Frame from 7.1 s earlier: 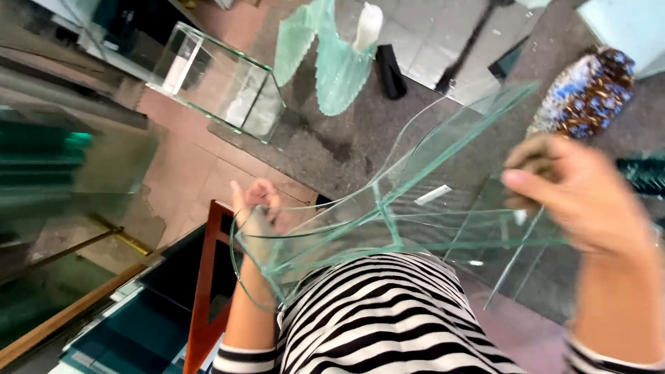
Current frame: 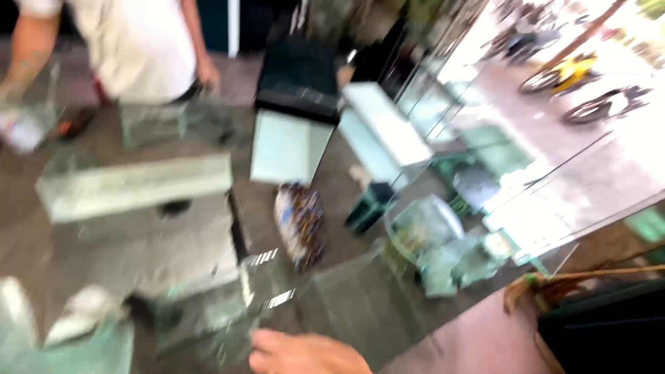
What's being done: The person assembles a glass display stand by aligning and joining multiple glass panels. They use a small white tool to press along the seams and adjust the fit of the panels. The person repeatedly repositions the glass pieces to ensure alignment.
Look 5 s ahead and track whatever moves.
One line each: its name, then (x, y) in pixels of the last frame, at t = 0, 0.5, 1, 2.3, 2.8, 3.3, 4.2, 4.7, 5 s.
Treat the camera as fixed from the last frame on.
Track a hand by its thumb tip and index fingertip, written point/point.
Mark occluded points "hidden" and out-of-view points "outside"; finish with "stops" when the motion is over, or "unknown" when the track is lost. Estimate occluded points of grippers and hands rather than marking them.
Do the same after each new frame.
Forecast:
flared glass vase-shaped stand with round base: (213, 312) (213, 312) (213, 312) (213, 312) (213, 312) (213, 312) (235, 302) (234, 304) (223, 318)
small white utility blade: hidden (278, 352) (278, 352) (278, 352) (278, 352) (278, 352) (275, 343) (269, 357) (292, 320)

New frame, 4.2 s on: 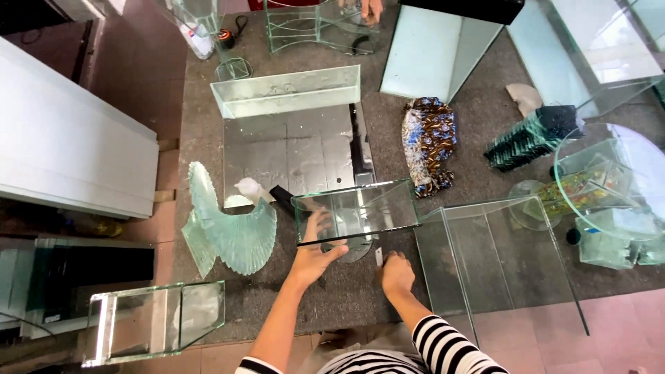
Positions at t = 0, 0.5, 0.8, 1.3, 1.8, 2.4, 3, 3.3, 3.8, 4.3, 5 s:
flared glass vase-shaped stand with round base: (351, 218) (350, 220) (341, 230) (307, 287) (318, 262) (342, 275) (329, 268) (334, 263) (336, 239) (340, 275) (331, 267)
small white utility blade: (379, 258) (374, 271) (405, 249) (393, 261) (404, 246) (387, 283) (360, 342) (354, 296) (355, 220) (354, 209) (340, 201)
left hand: (352, 246)/(324, 207) (357, 246)/(335, 216) (353, 258)/(326, 230) (339, 295)/(291, 279) (334, 275)/(295, 252) (341, 266)/(349, 234) (312, 236)/(334, 229) (322, 235)/(339, 225) (350, 277)/(314, 250) (333, 313)/(319, 282) (328, 314)/(313, 270)
right hand: (380, 267)/(388, 264) (376, 274)/(377, 287) (410, 238)/(407, 253) (401, 239)/(397, 249) (415, 214)/(414, 232) (420, 302)/(420, 324) (370, 324)/(369, 344) (365, 277)/(376, 294) (362, 213)/(362, 226) (360, 206)/(359, 218) (344, 197)/(338, 204)

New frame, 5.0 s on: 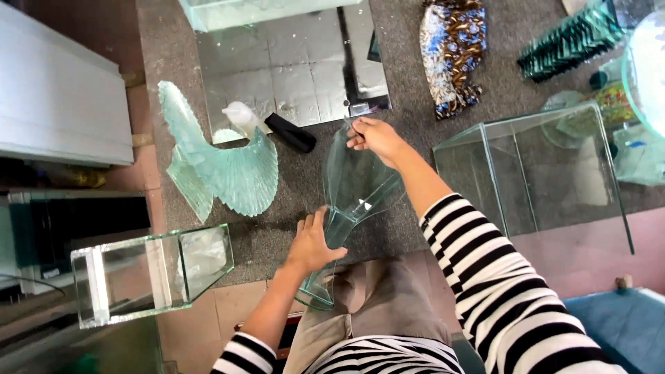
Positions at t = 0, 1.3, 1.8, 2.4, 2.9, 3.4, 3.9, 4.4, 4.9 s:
flared glass vase-shaped stand with round base: (348, 203) (327, 217) (367, 201) (364, 206) (364, 205) (366, 203) (367, 204) (372, 202) (375, 200)
small white utility blade: (351, 127) (391, 228) (385, 208) (384, 205) (387, 201) stops
left hand: (345, 251)/(324, 207) (323, 265)/(298, 229) (373, 184)/(358, 158) (373, 169)/(367, 151) (372, 169)/(367, 151) (372, 169)/(367, 152) (374, 167)/(367, 153) (378, 165)/(367, 153) (381, 165)/(367, 154)
right hand: (355, 122)/(348, 132) (397, 224)/(392, 226) (391, 205)/(391, 212) (393, 197)/(393, 204) stops

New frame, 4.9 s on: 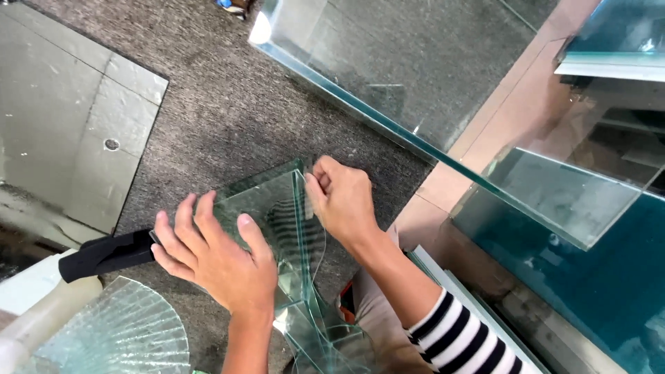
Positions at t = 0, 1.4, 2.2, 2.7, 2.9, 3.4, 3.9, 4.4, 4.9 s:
small white utility blade: (309, 193) (312, 200) (311, 206) (311, 209) (311, 208) (311, 213) (309, 210) (309, 207) (312, 200)
right hand: (308, 176)/(320, 188) (313, 177)/(323, 191) (314, 184)/(327, 197) (311, 186)/(323, 199) (311, 186)/(322, 198) (310, 192)/(324, 202) (311, 192)/(323, 205) (312, 184)/(320, 197) (314, 177)/(324, 189)

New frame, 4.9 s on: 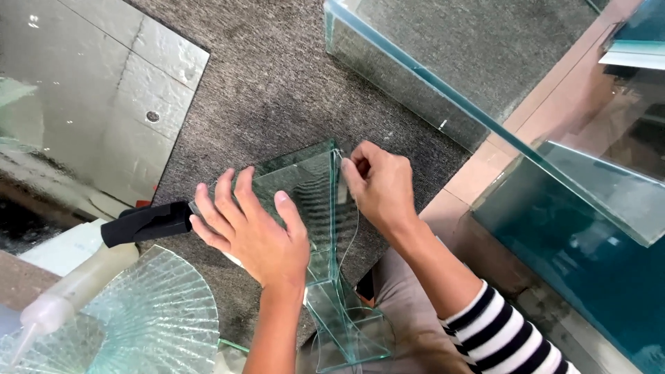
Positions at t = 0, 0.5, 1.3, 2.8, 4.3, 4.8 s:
flared glass vase-shaped stand with round base: (315, 241) (320, 238) (325, 234) (321, 227) (323, 228) (316, 234)
small white utility blade: (343, 185) (342, 181) (342, 167) (344, 164) (341, 165) (345, 184)

